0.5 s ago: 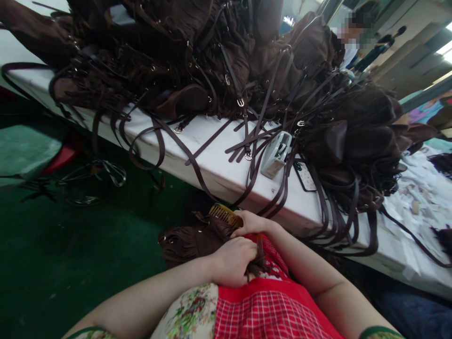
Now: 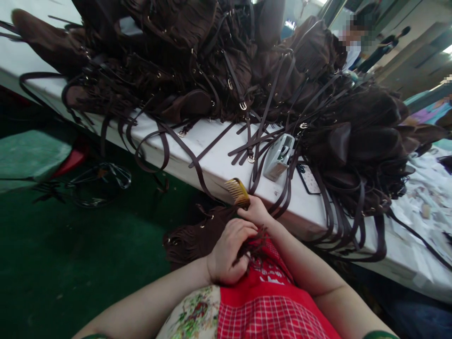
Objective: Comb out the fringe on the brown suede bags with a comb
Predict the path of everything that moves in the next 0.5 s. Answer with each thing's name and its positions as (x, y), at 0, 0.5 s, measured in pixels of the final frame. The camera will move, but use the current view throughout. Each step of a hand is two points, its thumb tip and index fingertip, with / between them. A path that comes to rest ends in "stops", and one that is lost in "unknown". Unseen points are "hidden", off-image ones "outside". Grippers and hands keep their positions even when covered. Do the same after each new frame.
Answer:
brown suede fringed bag: (205, 238) (218, 259)
left hand: (252, 260)/(257, 242) (236, 223)/(237, 212)

